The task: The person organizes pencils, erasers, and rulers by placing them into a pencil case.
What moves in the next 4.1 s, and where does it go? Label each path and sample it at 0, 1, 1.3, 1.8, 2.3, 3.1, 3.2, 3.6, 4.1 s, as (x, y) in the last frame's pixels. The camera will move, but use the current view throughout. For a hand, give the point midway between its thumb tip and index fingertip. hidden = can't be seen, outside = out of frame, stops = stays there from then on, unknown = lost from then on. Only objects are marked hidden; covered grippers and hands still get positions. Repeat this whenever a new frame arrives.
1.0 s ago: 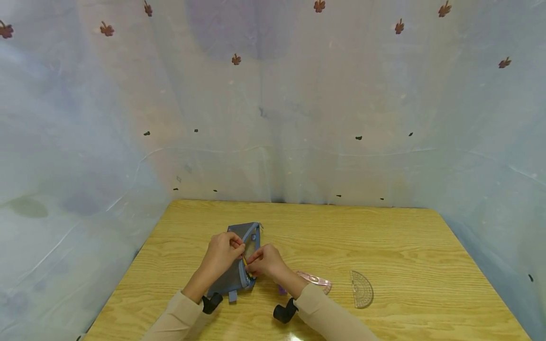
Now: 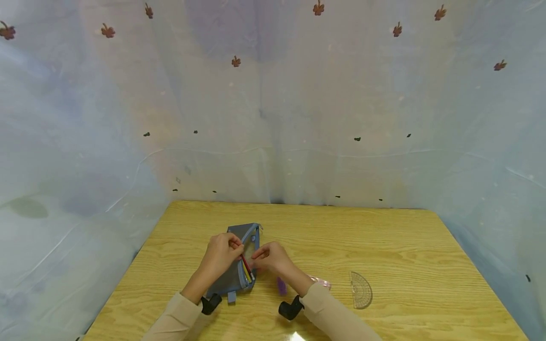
right hand: (247, 263) (263, 268) (266, 270) (271, 273) (277, 279) (279, 286) stops

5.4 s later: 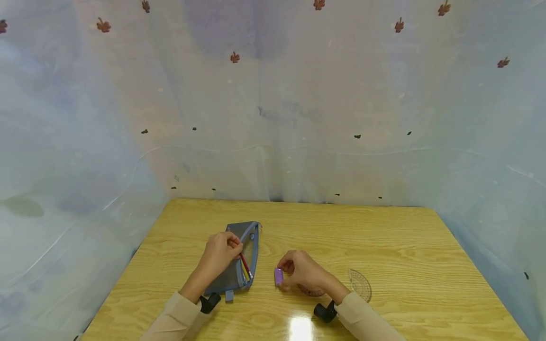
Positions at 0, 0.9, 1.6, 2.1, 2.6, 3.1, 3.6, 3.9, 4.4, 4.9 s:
purple eraser: (278, 277) (270, 267) (265, 261) (261, 258) (255, 257) (252, 255) stops
right hand: (276, 278) (267, 270) (260, 264) (257, 260) (252, 258) (248, 257) stops

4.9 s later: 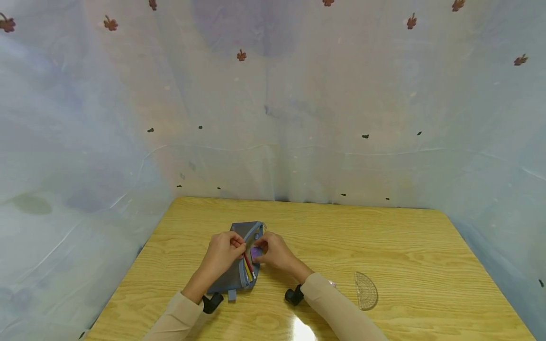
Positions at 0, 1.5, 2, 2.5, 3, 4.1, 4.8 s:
right hand: (250, 255) (257, 254) (256, 254) (256, 253) (260, 254) (277, 258) (291, 263)

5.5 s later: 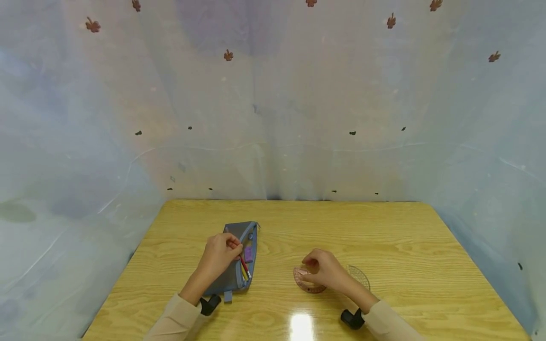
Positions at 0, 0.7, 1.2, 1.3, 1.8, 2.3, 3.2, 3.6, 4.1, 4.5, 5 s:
right hand: (298, 272) (307, 280) (308, 284) (309, 285) (309, 286) (310, 285) (312, 285) (313, 286) (314, 284) (316, 283) (320, 279)

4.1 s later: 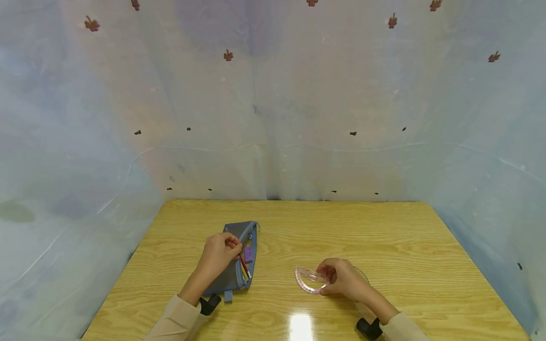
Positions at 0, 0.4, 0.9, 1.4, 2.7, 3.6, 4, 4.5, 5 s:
pink transparent protractor: (312, 279) (312, 279) (313, 280) (313, 279) (307, 271) (296, 265) (293, 262) (288, 258) (282, 256)
right hand: (315, 284) (317, 283) (320, 279) (322, 276) (317, 270) (307, 263) (304, 262) (299, 258) (293, 254)

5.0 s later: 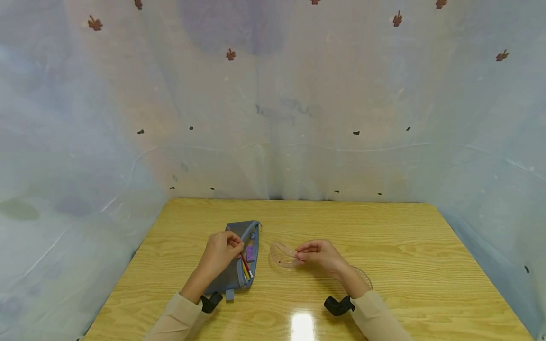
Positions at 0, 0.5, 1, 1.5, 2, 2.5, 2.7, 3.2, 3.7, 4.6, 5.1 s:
pink transparent protractor: (284, 256) (279, 252) (271, 249) (269, 248) (264, 246) (259, 246) (257, 246) (254, 245) (251, 244) stops
right hand: (295, 255) (290, 252) (281, 248) (277, 248) (272, 246) (268, 245) (265, 244) (261, 242) (258, 239) stops

